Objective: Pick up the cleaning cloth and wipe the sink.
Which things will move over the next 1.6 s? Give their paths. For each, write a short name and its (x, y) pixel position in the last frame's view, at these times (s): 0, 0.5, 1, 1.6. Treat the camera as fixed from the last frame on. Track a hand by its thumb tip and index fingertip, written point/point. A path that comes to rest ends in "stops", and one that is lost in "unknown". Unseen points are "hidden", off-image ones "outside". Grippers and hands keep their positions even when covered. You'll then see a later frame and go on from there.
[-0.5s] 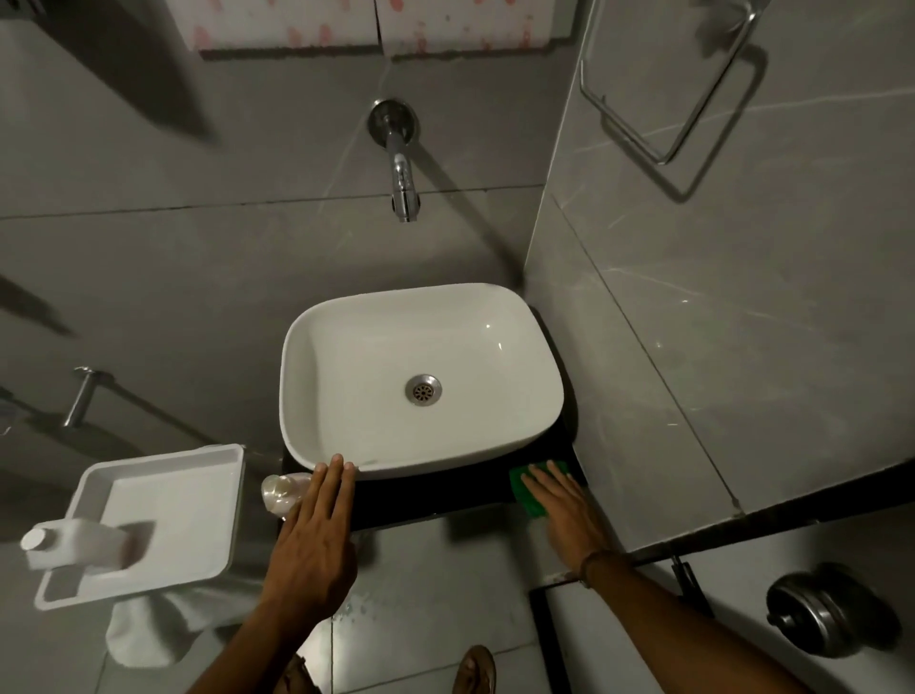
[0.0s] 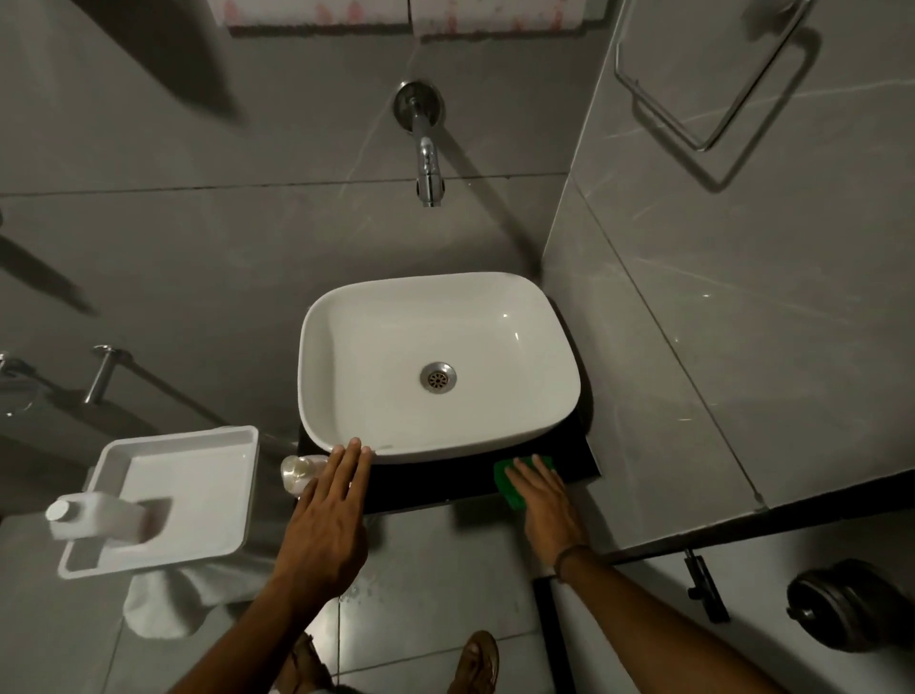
green cleaning cloth: (520, 482) (472, 487) (440, 480) (336, 601)
left hand: (350, 522)/(357, 451) (355, 522)/(358, 452) (348, 518)/(356, 449) (203, 675)/(221, 622)
right hand: (545, 507)/(511, 463) (491, 511)/(464, 469) (436, 511)/(412, 471) (347, 596)/(334, 557)

